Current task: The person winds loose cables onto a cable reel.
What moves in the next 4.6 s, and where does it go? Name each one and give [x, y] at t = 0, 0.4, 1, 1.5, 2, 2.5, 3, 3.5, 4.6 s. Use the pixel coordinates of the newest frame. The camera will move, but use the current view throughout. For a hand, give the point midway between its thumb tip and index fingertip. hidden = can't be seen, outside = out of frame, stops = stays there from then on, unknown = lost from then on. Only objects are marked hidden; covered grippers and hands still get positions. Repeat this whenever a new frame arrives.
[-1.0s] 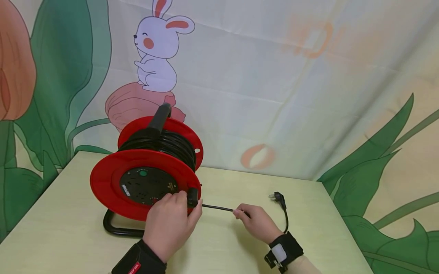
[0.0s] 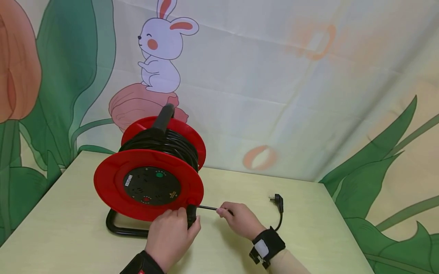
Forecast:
black power cable with plug: [228, 211] [223, 211] [214, 209] [253, 203] [254, 206] [252, 205] [245, 208] [240, 210] [226, 215]
left hand: [190, 212] [186, 216] [173, 224] [173, 224] [172, 225] [168, 225] [157, 225] [144, 220] [114, 201]
right hand: [213, 205] [210, 205] [202, 204] [257, 200] [272, 204] [275, 204] [266, 206] [258, 208] [233, 211]

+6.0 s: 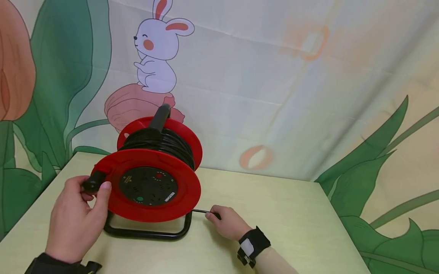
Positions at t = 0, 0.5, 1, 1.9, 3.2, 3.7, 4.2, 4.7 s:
left hand: [108, 176] [120, 170] [127, 164] [156, 164] [172, 174] [181, 178] [187, 184] [190, 189]
right hand: [204, 209] [195, 210] [190, 204] [180, 203] [183, 203] stops

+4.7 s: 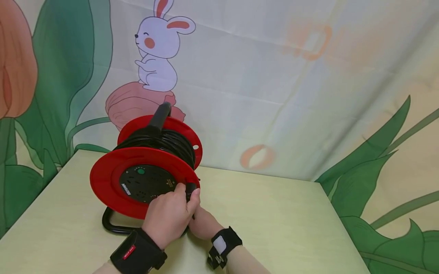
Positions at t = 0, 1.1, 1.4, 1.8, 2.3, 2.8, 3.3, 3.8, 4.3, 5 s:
left hand: [190, 188] [187, 206] [183, 211] [172, 217] [161, 219] [154, 219] [145, 218] [137, 214] [124, 211] [117, 207]

